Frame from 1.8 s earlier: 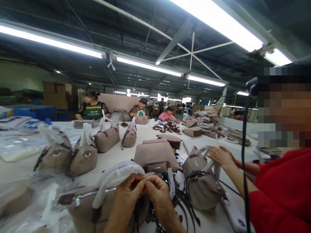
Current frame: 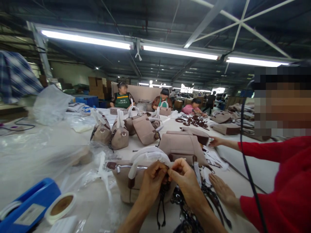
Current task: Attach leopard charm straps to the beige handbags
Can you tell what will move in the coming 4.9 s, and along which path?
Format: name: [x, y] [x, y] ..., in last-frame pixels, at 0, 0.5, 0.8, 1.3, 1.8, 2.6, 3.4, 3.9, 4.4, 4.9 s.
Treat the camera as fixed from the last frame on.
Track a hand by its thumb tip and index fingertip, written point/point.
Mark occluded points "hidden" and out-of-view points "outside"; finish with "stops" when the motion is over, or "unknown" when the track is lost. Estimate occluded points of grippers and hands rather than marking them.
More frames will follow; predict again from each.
beige handbag with white-wrapped handles: [137, 180] [138, 178] [137, 181] [146, 155] [136, 136] [130, 128] [132, 131] stops
beige handbag with white-wrapped handles: [182, 148] [182, 148] [182, 148] [182, 148] [182, 148] [182, 148] [182, 148] [180, 148] [167, 149] [142, 173]
left hand: [168, 168]/[167, 176] [160, 173]/[163, 170] [151, 185]/[155, 179] [125, 171]/[129, 166] [128, 183]/[133, 178] [129, 183]/[134, 178] [129, 176]/[132, 172] [126, 180]/[132, 173] [120, 216]/[128, 207] [132, 195]/[134, 189]
right hand: [169, 170]/[174, 170] [173, 171]/[176, 160] [172, 188]/[168, 171] [156, 157]/[160, 158] [142, 135]/[145, 136] [134, 129]/[138, 128] [169, 163]/[169, 168] [175, 163]/[174, 166] [178, 156]/[178, 161] [160, 163]/[163, 162]

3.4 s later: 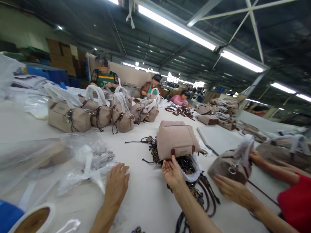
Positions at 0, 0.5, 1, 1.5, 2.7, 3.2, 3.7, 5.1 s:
beige handbag with white-wrapped handles: [177, 139] [178, 140] [169, 141] [146, 171] [145, 173] [152, 174] [152, 174] [157, 175]
flower-shaped leopard charm: [138, 230] [138, 230] [138, 230] [138, 230] [138, 230] [138, 230] outside outside
left hand: [125, 173]/[128, 168] [128, 184]/[134, 174] [125, 227]/[133, 214] [136, 199]/[137, 191] [160, 192]/[162, 181] [134, 222]/[138, 219] outside [163, 180]/[162, 172]
right hand: [170, 155]/[169, 160] [175, 155]/[174, 158] [184, 150]/[184, 155] [170, 161]/[170, 158] [175, 179]/[178, 177] [193, 166]/[193, 163] [191, 187]/[187, 184] [173, 173]/[169, 168]

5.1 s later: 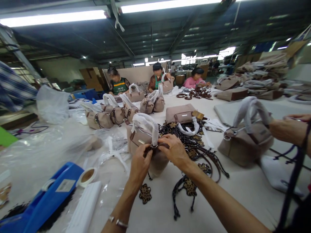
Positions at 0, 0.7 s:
right hand: [160, 146]/[156, 143] [157, 152]/[156, 154]

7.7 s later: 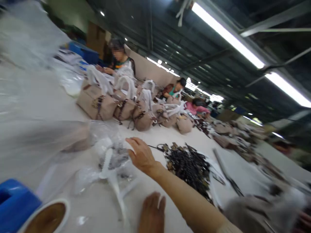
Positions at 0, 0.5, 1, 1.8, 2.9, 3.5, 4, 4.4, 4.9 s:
right hand: [131, 151]/[128, 140] [175, 194]/[171, 186] outside outside outside outside outside outside outside

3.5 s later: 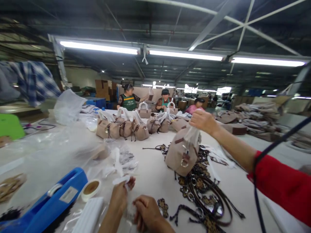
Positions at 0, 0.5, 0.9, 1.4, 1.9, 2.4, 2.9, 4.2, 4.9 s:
beige handbag with white-wrapped handles: [182, 155] [182, 155] [182, 155] [182, 155] [182, 155] [182, 155] [182, 155] [182, 155] [152, 177]
left hand: [128, 178]/[126, 177] [125, 168]/[124, 174] [126, 167]/[125, 173] [129, 163]/[127, 163] [143, 198]/[145, 203] [144, 222]/[144, 232] [144, 223]/[144, 232] [126, 201]/[127, 197] [171, 136]/[163, 141]
right hand: [133, 201]/[131, 207] [140, 212]/[136, 218] [141, 212]/[140, 216] [141, 210]/[142, 215] [142, 215]/[142, 220] [148, 204]/[147, 209] [150, 202]/[148, 207] [171, 216]/[170, 218] [195, 229]/[191, 221]

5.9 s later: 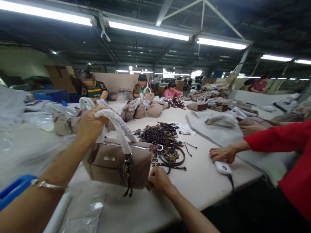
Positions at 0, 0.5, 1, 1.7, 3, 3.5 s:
beige handbag with white-wrapped handles: [119, 164] [135, 166] [137, 161] [131, 164] [131, 157] [130, 157]
flower-shaped leopard charm: [148, 179] [163, 176] [163, 176] [163, 176] hidden hidden
left hand: [109, 116]/[113, 111] [130, 129]/[129, 120] [142, 169]/[139, 160] [132, 172]/[134, 169] [141, 171]/[140, 166] [138, 170]/[139, 168]

